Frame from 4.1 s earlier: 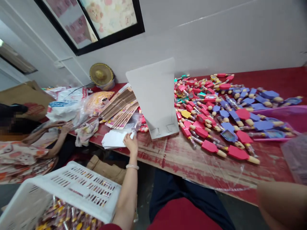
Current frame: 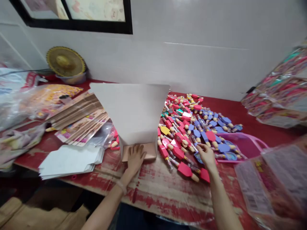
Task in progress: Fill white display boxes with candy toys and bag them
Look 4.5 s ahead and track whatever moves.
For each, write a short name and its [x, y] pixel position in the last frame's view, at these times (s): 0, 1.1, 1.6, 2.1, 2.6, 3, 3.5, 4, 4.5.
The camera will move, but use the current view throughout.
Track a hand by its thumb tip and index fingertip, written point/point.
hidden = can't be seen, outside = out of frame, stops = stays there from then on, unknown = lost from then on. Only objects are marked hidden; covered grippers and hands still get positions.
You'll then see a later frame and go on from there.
red shovel candy toy: [185, 170] [135, 157] [128, 143] [131, 142] [127, 140] [127, 140] stops
red shovel candy toy: [201, 152] [180, 147] [139, 140] [137, 142] [135, 140] [134, 140] [132, 142] [137, 140] [137, 140]
red shovel candy toy: [164, 153] [164, 153] [164, 153] [164, 153] [164, 153] [164, 153] [164, 153] [164, 153] [167, 162]
red shovel candy toy: [205, 175] [205, 175] [205, 175] [205, 175] [205, 175] [205, 175] [205, 175] [205, 175] [209, 186]
left hand: [145, 152]/[144, 146] [132, 161]/[134, 154] [128, 149]/[130, 146] [128, 144]/[131, 146] [126, 145]/[128, 143] [127, 147]/[130, 144] [123, 132]/[124, 136] [127, 142]/[123, 139] [169, 172]/[174, 171]
right hand: [196, 145]/[196, 145] [175, 151]/[175, 147] [142, 144]/[140, 141] [141, 144]/[138, 142] [141, 142]/[135, 134] [139, 138]/[134, 134] [138, 141]/[132, 134] [187, 165]/[185, 151] [218, 194]/[213, 184]

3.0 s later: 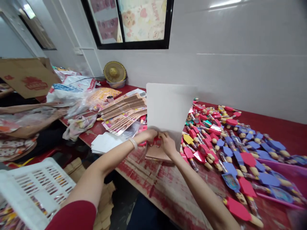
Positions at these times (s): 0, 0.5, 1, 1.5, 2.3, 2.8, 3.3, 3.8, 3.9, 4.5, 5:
red shovel candy toy: [189, 154] [189, 154] [189, 154] [190, 169] [151, 157] [155, 151] [153, 143] [153, 146] stops
red shovel candy toy: [238, 210] [238, 210] [238, 210] [240, 217] [165, 150] [161, 146] [159, 143] [162, 146] stops
red shovel candy toy: hidden hidden hidden hidden hidden hidden [204, 147] [204, 147] [207, 150] [160, 162] [155, 150]
left hand: [151, 144]/[155, 142] [150, 130]/[150, 134] [153, 139]/[149, 136] [188, 181]/[194, 182] [151, 162]/[152, 155] [151, 155]/[154, 152] [151, 134]/[146, 128] [150, 136]/[150, 137] [150, 136]/[150, 137] [153, 136]/[151, 138] [153, 136]/[151, 139]
right hand: [162, 139]/[158, 134] [161, 141]/[157, 134] [211, 180]/[210, 164] outside/[246, 216] [166, 150]/[167, 152] [161, 146]/[163, 149] [158, 138]/[160, 134] [199, 147]/[204, 145] [210, 152]/[211, 152] [165, 166]/[164, 166] [152, 152]/[152, 149]

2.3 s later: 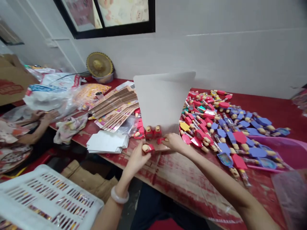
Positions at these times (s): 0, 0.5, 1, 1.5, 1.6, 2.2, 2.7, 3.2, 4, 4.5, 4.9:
red shovel candy toy: [149, 148] [152, 143] [150, 135] [150, 137] [150, 137] [150, 137] [150, 137] [150, 137] hidden hidden hidden
red shovel candy toy: [162, 140] [158, 137] [156, 133] [159, 136] stops
red shovel candy toy: hidden hidden [200, 133] [200, 133] [202, 135] [158, 152] [153, 141] [153, 144] [153, 144] hidden hidden
purple shovel candy toy: [224, 160] [224, 160] [224, 160] [224, 160] [224, 160] [224, 160] [224, 160] [227, 167] [165, 151] [163, 145] [159, 142]
left hand: [150, 153]/[150, 146] [149, 147]/[152, 143] [147, 126]/[141, 120] [146, 128]/[146, 129] [146, 128]/[146, 129] [149, 128]/[147, 130] [149, 127]/[148, 131] unknown
right hand: [163, 140]/[164, 141] [158, 136]/[160, 139] [154, 129]/[156, 125] [195, 133]/[199, 131] [205, 136]/[206, 136] [164, 155]/[163, 155] [150, 143]/[149, 140] [231, 171]/[236, 169] [177, 155]/[169, 153] [168, 143]/[165, 145] [163, 143]/[158, 135]

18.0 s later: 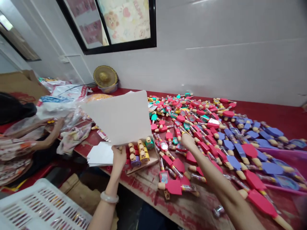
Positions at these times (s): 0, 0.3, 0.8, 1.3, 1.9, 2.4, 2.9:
green shovel candy toy: [179, 146] [179, 145] [157, 154] [149, 148] [151, 148] stops
green shovel candy toy: hidden hidden hidden hidden [184, 135] [187, 127] [177, 144]
right hand: [180, 137]/[181, 137] [181, 149]/[185, 148] [168, 155]/[162, 154] [154, 148]/[152, 148] [155, 150]/[148, 144] [187, 130]/[188, 128] [171, 146]/[173, 145]

